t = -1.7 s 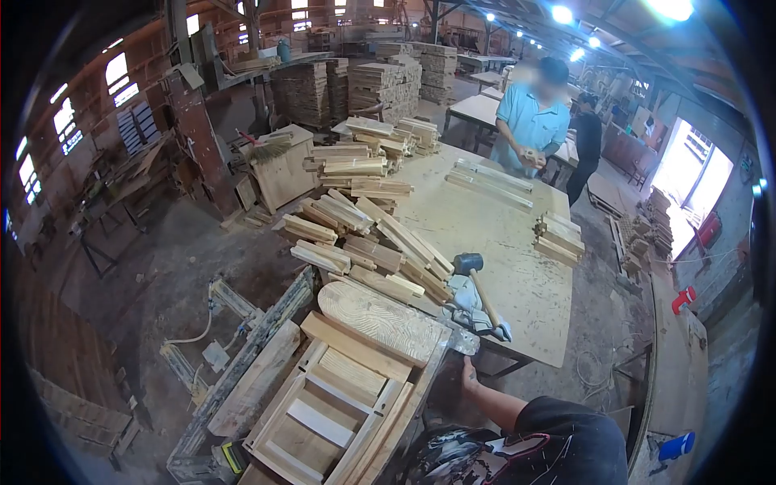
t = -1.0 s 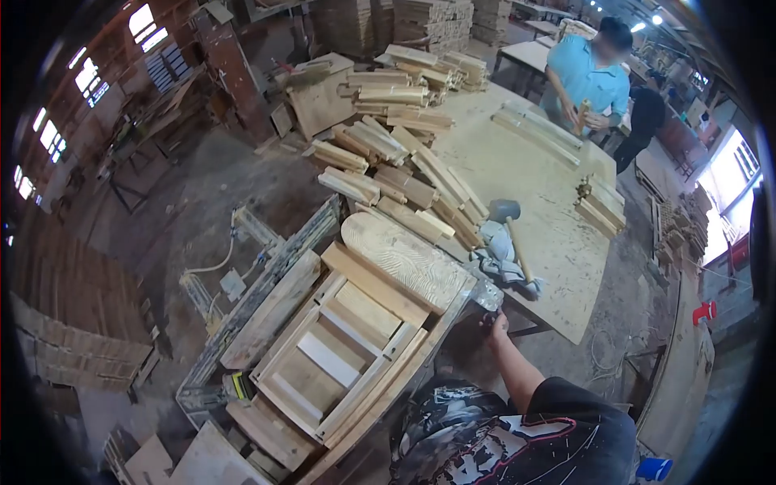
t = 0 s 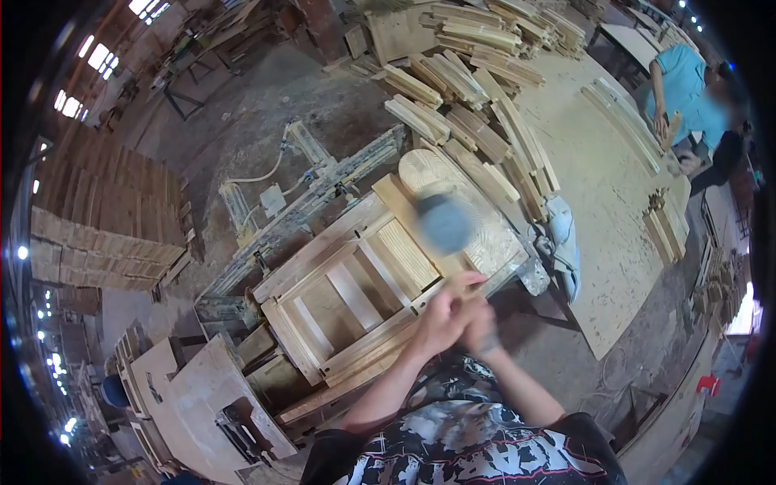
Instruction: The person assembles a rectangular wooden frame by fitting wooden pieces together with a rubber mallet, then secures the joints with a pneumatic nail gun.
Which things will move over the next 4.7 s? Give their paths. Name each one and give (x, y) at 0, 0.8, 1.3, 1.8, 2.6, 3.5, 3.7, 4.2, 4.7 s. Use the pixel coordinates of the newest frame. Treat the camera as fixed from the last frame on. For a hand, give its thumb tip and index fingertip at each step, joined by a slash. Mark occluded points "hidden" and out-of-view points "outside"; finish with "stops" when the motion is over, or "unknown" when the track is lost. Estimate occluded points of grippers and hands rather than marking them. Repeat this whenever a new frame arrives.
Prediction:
rubber mallet with wooden handle: (451, 240) (323, 256) (333, 281) (277, 320) (236, 363) (571, 221) (569, 223) stops
pneumatic nail gun: (242, 434) (242, 434) (242, 434) (242, 434) (242, 434) (237, 430) (232, 421) (331, 289) (368, 240)
left hand: (459, 291)/(459, 285) (344, 284)/(348, 293) (339, 304)/(333, 316) (289, 347)/(288, 351) (267, 361)/(275, 369) (250, 434)/(230, 435) (245, 423)/(230, 424) (330, 295)/(328, 303) (364, 247)/(360, 258)
right hand: (463, 303)/(464, 299) (476, 269)/(479, 269) (475, 270)/(478, 269) (472, 268)/(475, 268) (448, 287)/(447, 283) (544, 250)/(558, 257) (544, 254)/(555, 261) (410, 312)/(412, 296) (367, 294)/(364, 285)

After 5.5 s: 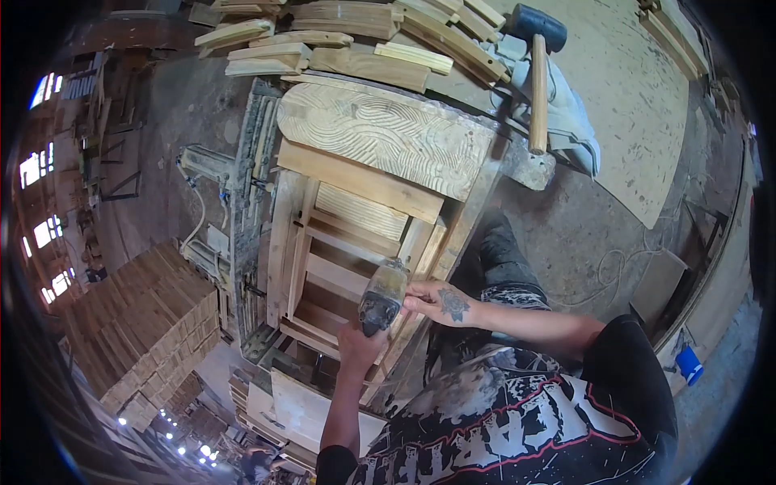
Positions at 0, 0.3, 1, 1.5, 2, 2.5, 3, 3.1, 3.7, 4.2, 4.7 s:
pneumatic nail gun: (381, 298) (383, 296) (283, 375) (280, 365) (281, 378) (344, 396) (346, 388) (346, 388) (303, 424) hidden hidden
left hand: (384, 327)/(371, 319) (391, 323)/(374, 318) (291, 370)/(297, 370) (286, 352)/(291, 351) (289, 367)/(295, 367) (356, 402)/(341, 389) (355, 396)/(341, 384) (354, 397)/(341, 384) (316, 420)/(310, 422) unknown
right hand: (404, 303)/(402, 305) (405, 297)/(406, 302) (383, 322)/(386, 310) (382, 320)/(386, 309) (382, 320)/(385, 307) (380, 316)/(381, 308) stops

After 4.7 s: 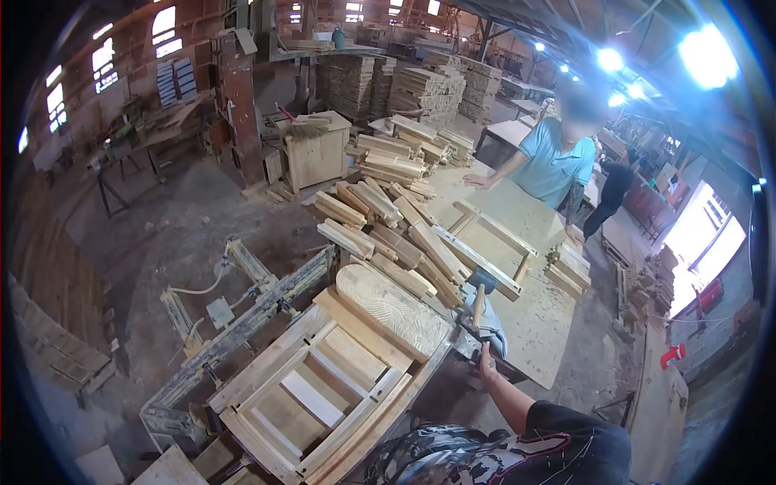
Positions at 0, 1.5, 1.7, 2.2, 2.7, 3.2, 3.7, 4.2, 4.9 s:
rectangular wooden frame: (313, 398) hidden (282, 406) (221, 431) hidden hidden hidden hidden hidden

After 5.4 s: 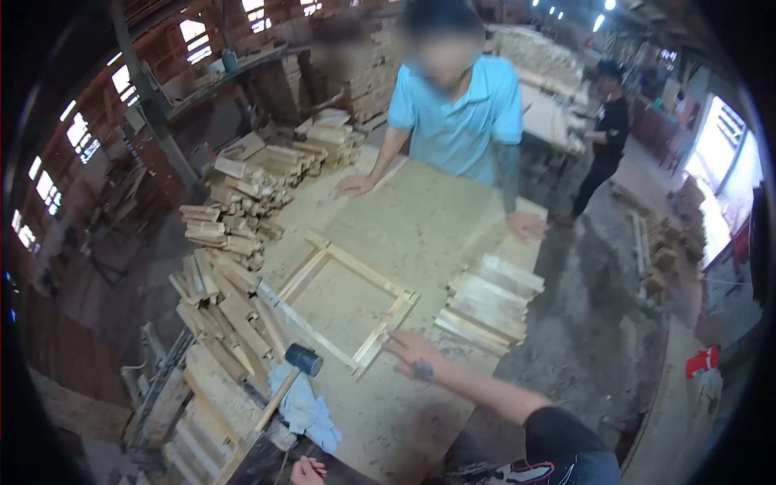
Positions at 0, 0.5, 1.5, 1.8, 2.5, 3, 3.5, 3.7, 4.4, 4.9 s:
rectangular wooden frame: (339, 301) (340, 301) (359, 378) (357, 398) (352, 398) (354, 398) (350, 395) (340, 405) outside (202, 474)
left hand: (308, 456)/(318, 460) (372, 457)/(380, 458) (337, 459)/(335, 433) (327, 476)/(341, 448) (318, 472)/(319, 450) (317, 473)/(318, 450) (314, 480)/(335, 454) outside/(315, 469) outside outside
right hand: (397, 369)/(387, 346) (394, 340)/(376, 325) (373, 434)/(363, 419) (360, 346)/(358, 312) (350, 352)/(360, 332) (351, 353)/(359, 333) (351, 354)/(358, 330) (341, 364)/(346, 334) outside/(239, 460) (182, 463)/(190, 433)

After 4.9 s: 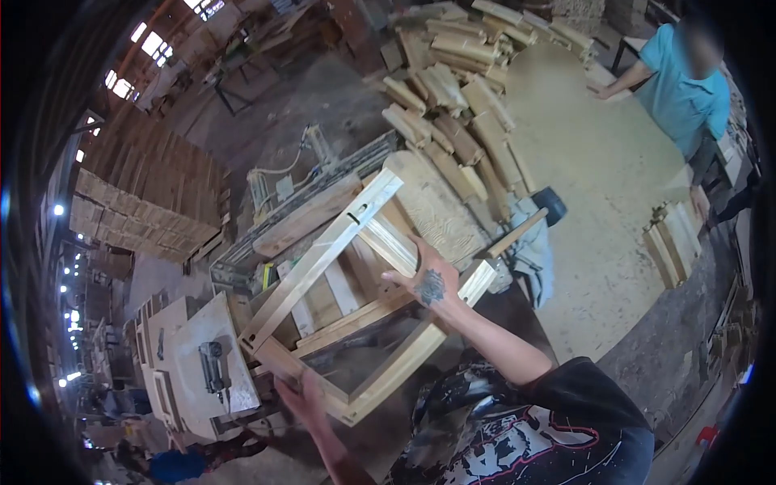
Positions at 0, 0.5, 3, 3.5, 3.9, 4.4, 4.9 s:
rubber mallet with wooden handle: (536, 217) (536, 217) (536, 217) (536, 217) (536, 217) (541, 217) (438, 216)
rectangular wooden frame: (364, 303) (302, 293) (340, 275) stops
left hand: (298, 373)/(278, 368) (252, 312)/(245, 310) unknown
right hand: (386, 278)/(416, 238) (315, 271)/(341, 245) unknown

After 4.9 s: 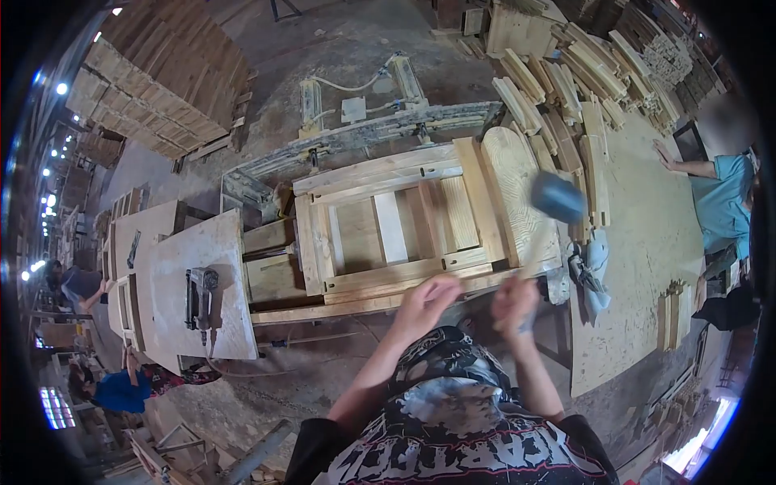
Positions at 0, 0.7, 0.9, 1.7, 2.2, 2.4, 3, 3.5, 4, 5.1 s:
rubber mallet with wooden handle: (548, 218) (225, 187) (300, 210) (193, 77) (331, 87) (405, 189) (373, 150) (292, 259) (322, 230) (580, 202)
left hand: (445, 288)/(450, 285) (251, 204)/(253, 225) (297, 231)/(294, 235) (233, 95)/(235, 99) (384, 102)/(381, 119) (387, 203)/(385, 202) (374, 190)/(367, 202) (275, 277)/(273, 275) (333, 255)/(330, 266) unknown
right hand: (522, 276)/(507, 287) (458, 250)/(465, 259) (461, 253)/(468, 262) (461, 253)/(469, 261) (471, 252)/(476, 258) (489, 247)/(491, 253) (495, 249)/(494, 258) (491, 249)/(490, 261) (448, 280)/(448, 279) unknown

